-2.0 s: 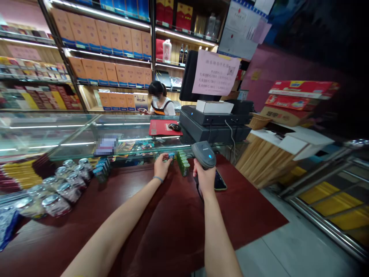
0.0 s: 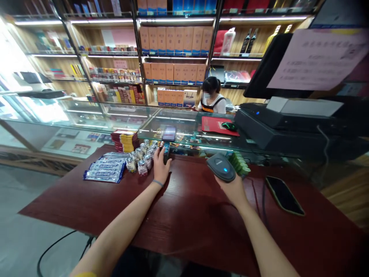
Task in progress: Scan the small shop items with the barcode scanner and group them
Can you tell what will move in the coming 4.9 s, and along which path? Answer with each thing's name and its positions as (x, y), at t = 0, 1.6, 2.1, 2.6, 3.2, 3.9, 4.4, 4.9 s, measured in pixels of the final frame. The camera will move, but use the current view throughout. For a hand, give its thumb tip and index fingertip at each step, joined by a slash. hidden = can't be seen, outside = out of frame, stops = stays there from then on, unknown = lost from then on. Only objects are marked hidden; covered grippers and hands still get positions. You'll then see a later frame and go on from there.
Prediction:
gray barcode scanner: (221, 168) hidden (260, 163) (293, 165) (296, 166) (274, 164) (243, 168) (220, 171)
small blue-green gum box: (165, 155) (173, 161) (207, 160) (229, 157) stops
left hand: (170, 159)/(165, 148) (172, 157)/(172, 151) (209, 160)/(205, 154) (231, 159)/(227, 155) (230, 158)/(227, 155) (203, 158)/(201, 153) (169, 156)/(165, 149) (167, 157)/(165, 150)

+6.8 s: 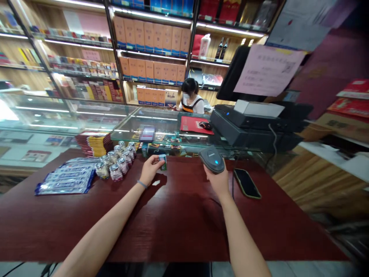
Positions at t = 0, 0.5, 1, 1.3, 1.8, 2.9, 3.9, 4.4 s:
gray barcode scanner: (212, 160) (247, 158) (254, 158) (253, 158) (252, 158) (189, 166) (183, 168) (182, 171)
small blue-green gum box: (163, 162) (198, 159) (207, 156) (207, 157) (206, 157) hidden hidden hidden
small blue-green gum box: (144, 150) (144, 150) (144, 150) (144, 150) (144, 150) (143, 151) (142, 152) (151, 156)
left hand: (165, 161)/(162, 159) (201, 159)/(199, 156) (209, 158)/(204, 155) (208, 159)/(205, 155) (205, 161)/(204, 154) (145, 155)/(141, 147) (145, 155)/(144, 152) (148, 152)/(148, 149)
right hand: (202, 166)/(208, 162) (235, 158)/(238, 165) (241, 158)/(241, 167) (239, 159)/(240, 167) (239, 159)/(240, 167) (187, 173)/(191, 167) (181, 175)/(185, 168) (184, 178)/(185, 167)

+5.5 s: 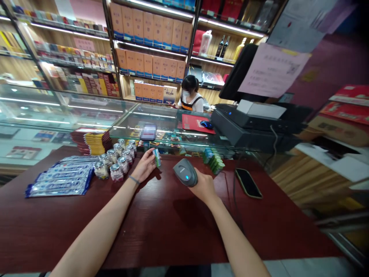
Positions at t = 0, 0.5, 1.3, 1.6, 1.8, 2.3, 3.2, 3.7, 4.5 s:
gray barcode scanner: hidden (219, 160) (250, 159) (251, 159) (251, 159) (249, 159) (193, 157) (186, 163) (167, 181)
small blue-green gum box: (157, 158) (177, 155) (212, 159) (211, 159) (211, 158) (211, 159) hidden hidden hidden
small blue-green gum box: (146, 146) (146, 146) (146, 146) (146, 146) (146, 146) (146, 146) (146, 147) (145, 146) (142, 161)
left hand: (155, 155)/(155, 149) (175, 154)/(170, 148) (212, 160)/(210, 155) (212, 161)/(209, 156) (211, 161)/(209, 158) (209, 163)/(205, 157) (151, 149)/(142, 141) (150, 147)/(144, 144) (139, 157)/(142, 158)

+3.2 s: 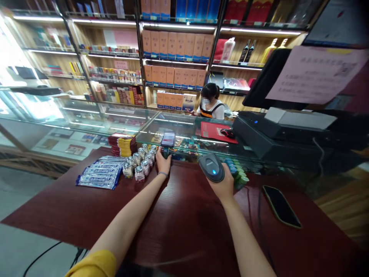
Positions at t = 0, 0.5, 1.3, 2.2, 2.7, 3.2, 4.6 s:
gray barcode scanner: (212, 167) (204, 172) (184, 189) (202, 177) (213, 170) (255, 167) (280, 174)
small blue-green gum box: (165, 152) (165, 152) (161, 166) (161, 167) (169, 167) (207, 166) (229, 175)
left hand: (170, 155)/(162, 147) (169, 153)/(164, 150) (159, 162)/(161, 163) (159, 162)/(160, 162) (168, 166)/(164, 162) (208, 166)/(201, 160) (229, 180)/(229, 175)
right hand: (209, 172)/(212, 168) (203, 178)/(204, 173) (191, 197)/(183, 185) unknown

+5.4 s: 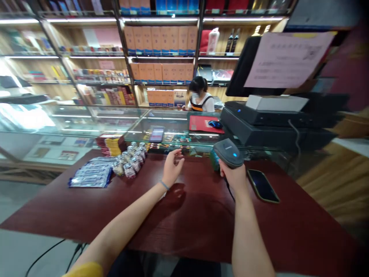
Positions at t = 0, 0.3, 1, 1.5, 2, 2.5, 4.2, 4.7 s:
gray barcode scanner: (229, 153) (200, 159) (171, 175) (169, 177) (157, 194) (160, 192) hidden hidden
small silver-lidded candy jar: (129, 171) (129, 171) (129, 172) (131, 171) (132, 174) (132, 175) (206, 153) (204, 154)
left hand: (184, 159)/(181, 151) (144, 161)/(141, 154) (135, 175)/(128, 163) (128, 173)/(123, 158) (126, 172)/(132, 161) (126, 173)/(131, 161) (207, 157)/(206, 150) (207, 158)/(206, 152)
right hand: (218, 160)/(221, 163) (192, 167)/(197, 160) (169, 184)/(172, 178) (170, 186)/(171, 173) (166, 198)/(158, 178) (167, 197)/(160, 185) unknown

